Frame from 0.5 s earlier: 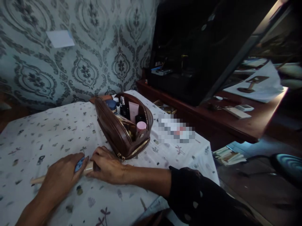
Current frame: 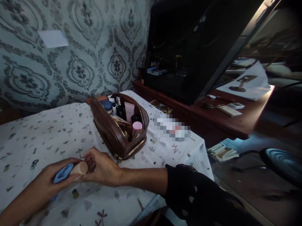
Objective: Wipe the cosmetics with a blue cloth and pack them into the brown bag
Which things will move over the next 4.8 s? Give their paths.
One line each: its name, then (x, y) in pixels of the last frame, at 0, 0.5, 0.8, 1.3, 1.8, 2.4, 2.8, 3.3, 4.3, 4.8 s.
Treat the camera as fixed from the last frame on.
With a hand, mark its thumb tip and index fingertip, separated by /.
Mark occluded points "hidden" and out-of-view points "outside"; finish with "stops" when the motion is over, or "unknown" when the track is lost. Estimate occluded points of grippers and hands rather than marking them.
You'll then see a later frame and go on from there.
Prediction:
beige cosmetic tube: (78, 169) (69, 165) (73, 172) (77, 166) (76, 165) (76, 165) (76, 166) (75, 164) (78, 176) (78, 173)
blue cloth: (63, 173) (54, 175) (37, 173) (40, 169) (29, 175) (32, 173) (34, 170) (36, 172) (38, 175) (38, 174)
left hand: (81, 172)/(84, 163) (51, 153)/(66, 152) (27, 151)/(47, 139) (49, 151)/(57, 155) (47, 160)/(61, 146) (46, 158)/(61, 147) (51, 160)/(60, 154) (52, 157)/(60, 151) (54, 163)/(64, 153) (52, 159)/(63, 150)

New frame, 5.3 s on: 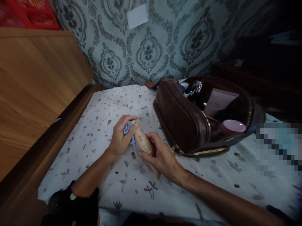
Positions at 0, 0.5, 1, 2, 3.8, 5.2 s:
beige cosmetic tube: (144, 144) (147, 155) (143, 151) (142, 145) (149, 138) (145, 152)
blue cloth: (128, 131) (125, 131) (121, 130) (122, 125) (126, 116) (127, 124)
left hand: (136, 121)/(138, 120) (134, 120)/(135, 125) (129, 118)/(131, 123) (114, 110)/(127, 119) (128, 118)/(127, 111) (127, 117)/(132, 121)
right hand: (139, 151)/(142, 141) (144, 144)/(136, 145) (140, 153)/(136, 141) (143, 144)/(135, 146) (148, 133)/(142, 134) (142, 141)/(135, 146)

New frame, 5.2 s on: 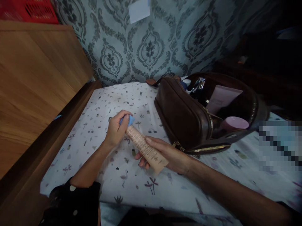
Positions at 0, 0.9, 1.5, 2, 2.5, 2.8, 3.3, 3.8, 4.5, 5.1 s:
beige cosmetic tube: (146, 149) (142, 141) (148, 137) (148, 136) (148, 130) (147, 128) (173, 143) (186, 161) (185, 168) (295, 117)
blue cloth: (128, 121) (125, 117) (126, 118) (129, 118) (138, 127) (135, 125) (146, 143) (140, 150) (135, 126) (174, 116)
left hand: (128, 114)/(133, 118) (119, 110)/(126, 112) (129, 113)/(128, 115) (129, 111)/(130, 122) (155, 135)/(145, 127) (156, 138)/(147, 128) (164, 159)/(161, 133) (150, 163)/(153, 147) (150, 125)/(139, 125) (186, 103)/(177, 112)
right hand: (143, 137)/(136, 143) (143, 152)/(139, 147) (154, 149)/(137, 144) (150, 149)/(142, 145) (141, 149)/(149, 137) (141, 152)/(147, 138) (193, 171)/(186, 125) (260, 197)/(264, 166) (210, 214)/(191, 168) outside

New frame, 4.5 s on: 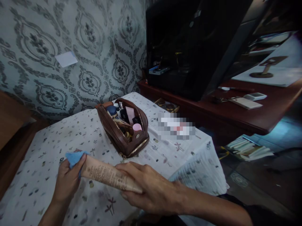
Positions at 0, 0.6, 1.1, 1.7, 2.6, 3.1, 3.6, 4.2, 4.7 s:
beige cosmetic tube: (109, 175) (129, 126) (117, 114) (118, 116) (118, 120) (122, 115) (119, 115) (118, 115) (117, 117)
blue cloth: (75, 159) (87, 145) (91, 160) (98, 163) (100, 163) (103, 163) (104, 164) (106, 164) (101, 159)
left hand: (86, 153)/(83, 156) (87, 136)/(96, 138) (93, 152)/(100, 148) (100, 154)/(106, 152) (102, 155)/(108, 154) (106, 155)/(111, 155) (106, 156)/(112, 156) (108, 157)/(113, 156) (103, 151)/(108, 153)
right hand: (125, 197)/(113, 172) (142, 141)/(137, 124) (125, 120)/(123, 117) (118, 124)/(121, 118) (129, 128)/(122, 123) (136, 118)/(130, 113) (131, 122)/(129, 120) (127, 123)/(125, 118) (127, 119)/(128, 120)

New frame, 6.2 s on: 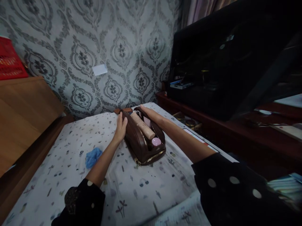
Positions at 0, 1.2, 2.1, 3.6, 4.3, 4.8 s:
brown leather cosmetics bag: (143, 138) (142, 137) (140, 140) (142, 139) (147, 136) (147, 133)
left hand: (126, 117)/(123, 112) (155, 144)/(153, 140) (134, 131)/(133, 128) (132, 102)/(132, 99) (129, 115)/(133, 110) (157, 130)/(150, 130)

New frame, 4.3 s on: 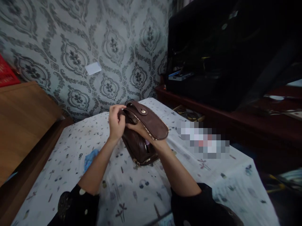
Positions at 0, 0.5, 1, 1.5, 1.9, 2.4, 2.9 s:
left hand: (123, 115)/(127, 108) (152, 129)/(145, 129) (143, 129)/(137, 130) (143, 128)/(137, 129) (147, 135)/(141, 136) (147, 141)/(143, 142) (146, 142)/(152, 134)

